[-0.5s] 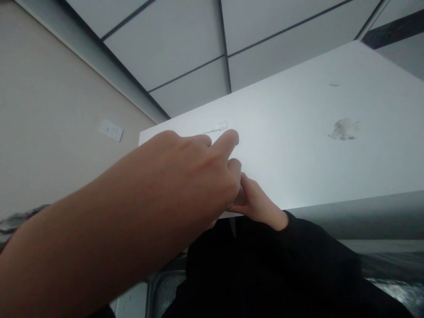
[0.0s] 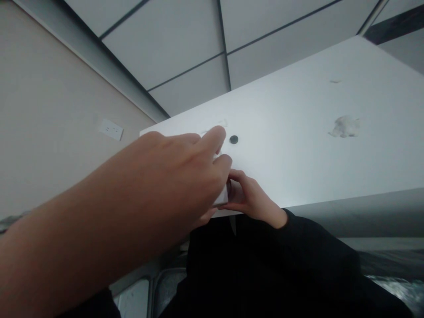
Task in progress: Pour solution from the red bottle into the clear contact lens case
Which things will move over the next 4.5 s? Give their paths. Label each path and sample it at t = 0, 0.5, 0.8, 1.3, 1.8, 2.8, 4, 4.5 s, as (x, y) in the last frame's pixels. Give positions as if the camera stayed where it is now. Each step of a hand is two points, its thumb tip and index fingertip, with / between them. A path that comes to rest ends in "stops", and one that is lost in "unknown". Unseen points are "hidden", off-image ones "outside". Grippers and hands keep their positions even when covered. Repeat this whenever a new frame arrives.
dark red round bottle: (229, 188) (217, 187) (218, 188) (217, 190) (216, 185) (217, 185) stops
clear square bottle: (221, 193) (181, 183) (170, 183) (181, 173) (183, 164) stops
clear square bottle: hidden (213, 160) (213, 160) (213, 160) (213, 160) (215, 156) (244, 152) (248, 173)
left hand: (230, 191)/(210, 185) (192, 201)/(202, 160) (188, 198)/(189, 158) (183, 181)/(173, 162) (188, 177)/(171, 155) (219, 220)/(206, 160) (219, 206)/(200, 169) (218, 205)/(200, 172)
right hand: (216, 208)/(217, 172) (215, 209)/(216, 172) (215, 209)/(218, 172) (216, 207)/(217, 172) (227, 208)/(230, 167) (222, 169)/(204, 153) (236, 168)/(232, 127) (252, 197)/(236, 149)

